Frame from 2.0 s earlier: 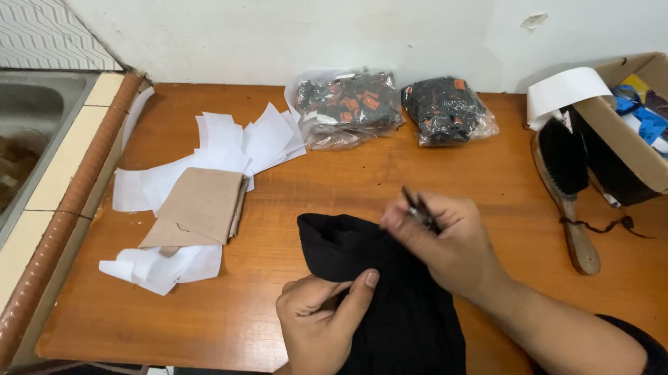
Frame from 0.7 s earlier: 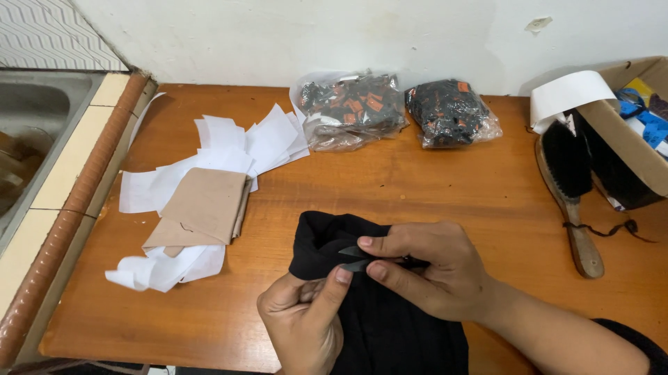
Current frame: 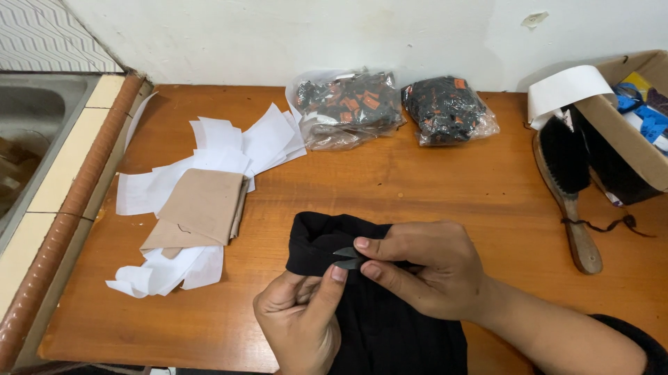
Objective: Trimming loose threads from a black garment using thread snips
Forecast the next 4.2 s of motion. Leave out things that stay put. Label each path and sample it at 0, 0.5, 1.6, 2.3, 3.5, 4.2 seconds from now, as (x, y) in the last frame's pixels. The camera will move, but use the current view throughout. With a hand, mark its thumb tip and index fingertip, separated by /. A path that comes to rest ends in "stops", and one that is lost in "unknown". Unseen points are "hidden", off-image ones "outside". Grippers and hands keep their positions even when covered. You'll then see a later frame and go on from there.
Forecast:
black metal thread snips: (368, 258) (368, 257) (368, 257) (402, 244) (373, 260) (371, 256)
left hand: (342, 269)/(329, 251) (343, 270)/(332, 250) (345, 270)/(334, 255) (360, 277)/(352, 271) (333, 263)/(301, 223) (344, 268)/(309, 227)

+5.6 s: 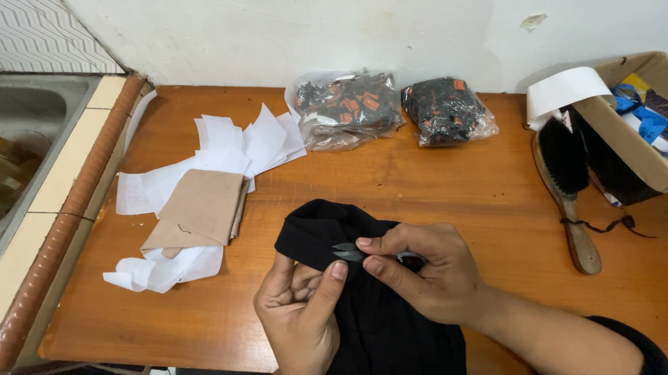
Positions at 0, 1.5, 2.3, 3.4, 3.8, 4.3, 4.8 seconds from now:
left hand: (343, 266)/(312, 226) (332, 266)/(306, 230) (334, 266)/(308, 230) (337, 267)/(314, 230) (340, 268)/(318, 236) (334, 265)/(305, 231) (345, 269)/(325, 242)

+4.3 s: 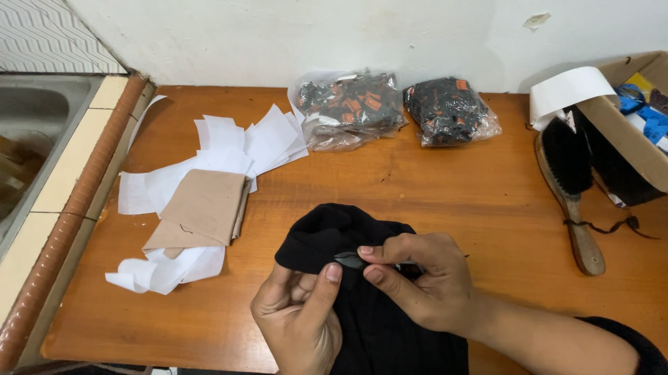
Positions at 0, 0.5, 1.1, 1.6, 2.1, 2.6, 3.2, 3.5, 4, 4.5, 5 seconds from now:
black metal thread snips: (373, 261) (374, 262) (375, 262) (375, 262) (376, 261) (385, 252) (375, 264) stops
left hand: (335, 266)/(307, 232) (346, 271)/(326, 243) (350, 274)/(337, 255) (353, 274)/(341, 260) (357, 273)/(345, 257) (326, 265)/(314, 245) (341, 271)/(327, 250) (339, 271)/(326, 251) (341, 271)/(327, 248) (344, 274)/(329, 252) (349, 276)/(333, 259)
right hand: (368, 272)/(365, 258) (369, 274)/(367, 258) (371, 274)/(367, 257) (370, 272)/(368, 258) (373, 272)/(370, 256) (381, 260)/(376, 246) (370, 277)/(366, 256) (371, 275)/(367, 253) (370, 274)/(366, 257) stops

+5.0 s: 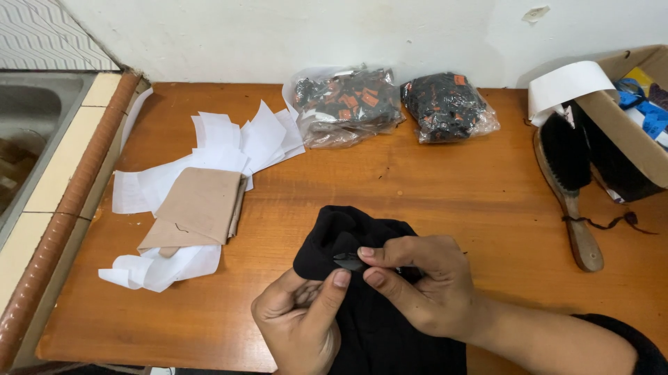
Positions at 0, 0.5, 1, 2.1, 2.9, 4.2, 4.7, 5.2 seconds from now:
black garment: (376, 310) (379, 297) (380, 293) (386, 298) outside outside outside outside
black metal thread snips: (373, 264) (409, 226) (413, 216) (447, 182) outside outside outside outside
left hand: (345, 276)/(329, 259) (334, 267)/(317, 242) (281, 253)/(285, 236) (265, 248)/(263, 232) outside outside outside outside
right hand: (368, 275)/(366, 258) (409, 239)/(403, 221) (396, 218)/(385, 216) (407, 185)/(436, 200) outside outside outside outside

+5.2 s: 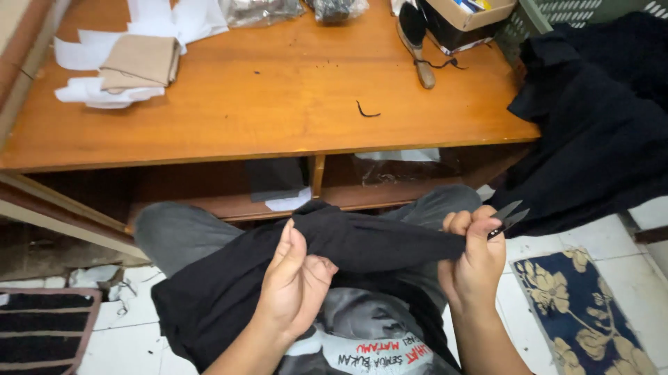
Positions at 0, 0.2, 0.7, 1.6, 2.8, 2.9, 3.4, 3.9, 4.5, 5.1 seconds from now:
black garment: (313, 242) (318, 243) (309, 249) (283, 262) (319, 257) (319, 256) (315, 257) (299, 256) (291, 262) (288, 265)
black metal thread snips: (503, 222) (494, 216) (502, 223) (493, 230) (499, 234) (498, 233) (492, 233) (483, 234) (450, 279) (427, 276)
left hand: (298, 234)/(299, 221) (275, 239)/(312, 211) (266, 253)/(272, 232) (327, 249)/(335, 246) (274, 236)/(350, 240) (272, 236)/(350, 240) (261, 236)/(350, 238) (344, 273)/(346, 267) (358, 289)/(361, 280) (368, 295)/(367, 277)
right hand: (498, 219)/(478, 234) (482, 228)/(470, 232) (476, 231)/(497, 234) (445, 247)/(477, 244) (447, 251)/(483, 247) (447, 252)/(481, 248) (439, 251)/(474, 247) (429, 254)/(466, 247) (446, 272)/(422, 281) (397, 254)/(412, 284)

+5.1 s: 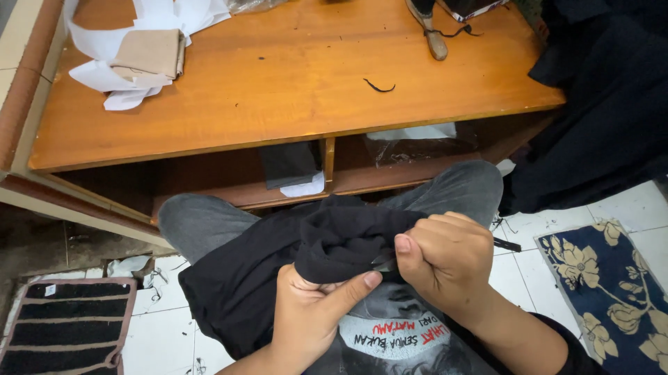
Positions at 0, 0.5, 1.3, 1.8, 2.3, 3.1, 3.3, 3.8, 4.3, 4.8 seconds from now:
right hand: (406, 235)/(423, 265) (406, 231)/(426, 264) (408, 229)/(429, 265) (410, 231)/(430, 265) (408, 231)/(427, 266) (410, 233)/(430, 266) (406, 234)/(428, 268) (421, 225)/(442, 262) (409, 234)/(428, 267) (413, 230)/(434, 267)

